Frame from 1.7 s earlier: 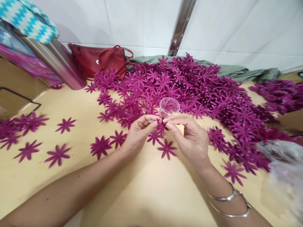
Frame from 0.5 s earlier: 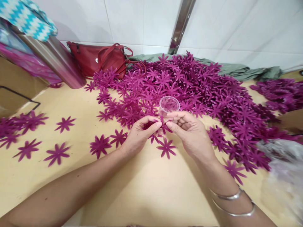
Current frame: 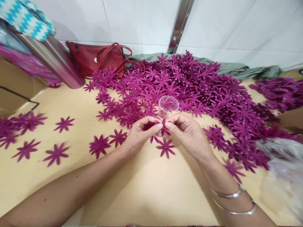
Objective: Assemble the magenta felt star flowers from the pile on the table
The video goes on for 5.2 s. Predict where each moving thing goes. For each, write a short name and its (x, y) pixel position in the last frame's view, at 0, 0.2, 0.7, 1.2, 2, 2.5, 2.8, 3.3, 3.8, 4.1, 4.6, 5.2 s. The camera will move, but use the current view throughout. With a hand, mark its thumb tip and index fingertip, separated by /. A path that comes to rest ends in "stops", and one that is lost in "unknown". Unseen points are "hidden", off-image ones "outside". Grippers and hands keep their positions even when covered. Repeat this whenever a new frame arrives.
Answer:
thin stack of magenta felt flowers: (162, 127) (162, 127) (161, 129) (155, 126) (155, 129) (160, 127) (151, 128) (157, 123) (156, 129) (155, 127) (164, 124) (164, 121)
magenta felt star flower: hidden hidden hidden hidden hidden (179, 127) (176, 141) (157, 156) stops
left hand: (162, 125)/(160, 127) (164, 127)/(163, 127) (164, 127)/(163, 126) (162, 125)/(160, 121) (165, 127)/(162, 132) (157, 117)/(155, 125) (166, 131)/(161, 128) (161, 122)/(162, 112) (166, 125)/(152, 131) (165, 126)/(153, 126) (154, 114)/(147, 122) (149, 113)/(143, 103)
right hand: (165, 123)/(167, 125) (164, 123)/(169, 127) (164, 124)/(168, 129) (162, 125)/(165, 127) (160, 130)/(164, 132) (178, 119)/(182, 121) (183, 130)/(181, 125) (170, 123)/(171, 121) (161, 130)/(162, 125) (162, 129)/(160, 124) (164, 125)/(169, 125) (165, 124)/(159, 118)

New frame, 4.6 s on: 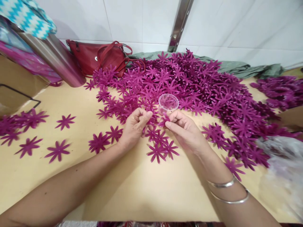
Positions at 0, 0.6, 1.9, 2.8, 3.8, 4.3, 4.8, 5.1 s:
stack of magenta felt flowers: hidden hidden hidden (186, 110) (188, 112) (186, 119) (174, 121) (166, 124)
thin stack of magenta felt flowers: (164, 122) (164, 119) (158, 144) hidden hidden hidden hidden hidden
magenta felt star flower: (169, 149) (169, 149) (169, 149) (170, 151) (171, 141) hidden hidden hidden
magenta felt star flower: (115, 134) (115, 134) (115, 134) (115, 134) (115, 134) (115, 134) (92, 130) hidden
layered magenta felt star flower: (98, 143) (98, 143) (98, 143) (98, 143) (98, 143) (98, 143) (98, 143) (62, 150)
loose heap of magenta felt flowers: (129, 106) (129, 106) (129, 106) (129, 106) (129, 106) (129, 106) (120, 112) (78, 110)
left hand: (154, 112)/(147, 119) (149, 111)/(143, 100) (141, 105)/(148, 106) (175, 164)/(178, 156) (177, 167)/(179, 151) (172, 146)/(168, 139) (150, 129)/(149, 118) (125, 116)/(124, 111)
right hand: (163, 123)/(169, 123) (165, 122)/(159, 115) (163, 147)/(156, 139) (186, 113)/(183, 106) (188, 115)/(183, 110) (190, 118)/(189, 123) (175, 122)/(172, 123) (168, 126)/(164, 126)

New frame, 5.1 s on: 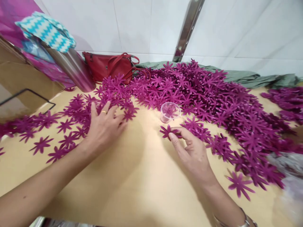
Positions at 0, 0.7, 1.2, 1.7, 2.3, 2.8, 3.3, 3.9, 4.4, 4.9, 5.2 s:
stack of magenta felt flowers: (168, 132) (168, 131) (168, 134) (174, 142) (185, 135) (185, 134) (181, 134) (176, 133) (172, 140) (166, 132) (166, 131)
left hand: (129, 121)/(129, 117) (169, 130)/(167, 132) (170, 134)/(164, 132) (170, 136)/(163, 129) (164, 127)/(170, 124) (163, 123)/(167, 119) (165, 125)/(171, 124) (173, 144)/(175, 122) (177, 154)/(180, 127) (166, 136)/(173, 126) (167, 132)/(166, 128)
right hand: (170, 134)/(166, 134) (171, 131)/(174, 127) (167, 135)/(171, 123) (159, 144)/(166, 135) (176, 129)/(175, 128) (187, 124)/(188, 143) (188, 123)/(182, 129) (176, 130)/(169, 132) (171, 131)/(165, 141) (166, 135)/(164, 135) (166, 136)/(175, 130)

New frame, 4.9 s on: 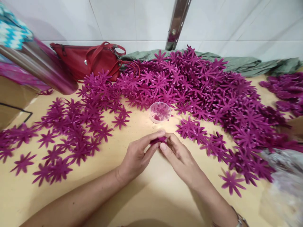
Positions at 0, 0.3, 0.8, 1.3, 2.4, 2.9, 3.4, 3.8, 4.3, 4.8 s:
small clear plastic cup: (160, 112) (160, 112) (160, 112) (160, 112) (160, 112) (160, 112) (160, 112) (160, 112) (158, 112) (147, 111)
stack of magenta felt flowers: (159, 141) (159, 139) (161, 140) (160, 141) (160, 139) (157, 141) (150, 138) (144, 139) (153, 142) (154, 159)
left hand: (159, 145)/(166, 134) (160, 141)/(160, 136) (160, 142)/(159, 138) (162, 143)/(155, 140) (158, 141)/(157, 142) (150, 135)/(158, 129) (155, 136)/(158, 137) (148, 139)/(149, 140) (158, 139)/(160, 136) (164, 165)/(160, 168)
right hand: (159, 144)/(157, 143) (159, 145)/(168, 137) (164, 142)/(164, 140) (164, 140)/(158, 138) (160, 142)/(155, 132) (160, 142)/(155, 139) (153, 149)/(155, 131) (166, 141)/(170, 125) (158, 126)/(151, 120) (145, 122)/(142, 121)

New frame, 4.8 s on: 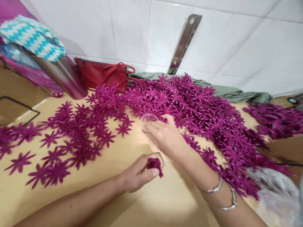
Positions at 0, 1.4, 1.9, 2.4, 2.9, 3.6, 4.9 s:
stack of magenta felt flowers: (155, 165) (156, 156) (156, 145) (150, 145) (148, 146) (146, 143) (147, 148)
small bunch of magenta felt flowers: hidden hidden (169, 146) (172, 139) (173, 140) (175, 142) hidden
left hand: (164, 171)/(159, 175) (160, 148)/(160, 164) (163, 153)/(152, 137) (154, 143)/(152, 144) (162, 154)/(152, 142) (151, 141)/(148, 141) (157, 146)/(150, 144)
right hand: (147, 131)/(144, 130) (164, 151)/(157, 151) (172, 143)/(171, 147) (179, 138)/(177, 141) (162, 146)/(163, 149) (179, 138)/(182, 140) (161, 147)/(160, 145)

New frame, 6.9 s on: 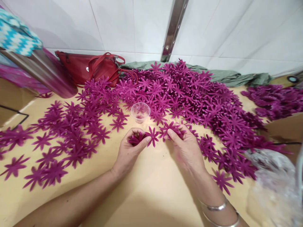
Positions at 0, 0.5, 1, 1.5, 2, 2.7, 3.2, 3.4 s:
small bunch of magenta felt flowers: (170, 131) (168, 131) (169, 133) (170, 134) (170, 132) (174, 132) (169, 141) (164, 141)
left hand: (150, 137)/(144, 135) (149, 137)/(143, 135) (149, 137)/(143, 135) (149, 136)/(143, 135) (150, 137)/(144, 135) (151, 138)/(147, 128) (153, 139)/(146, 130) (153, 139)/(145, 133)
right hand: (167, 129)/(171, 127) (172, 126)/(171, 133) unknown

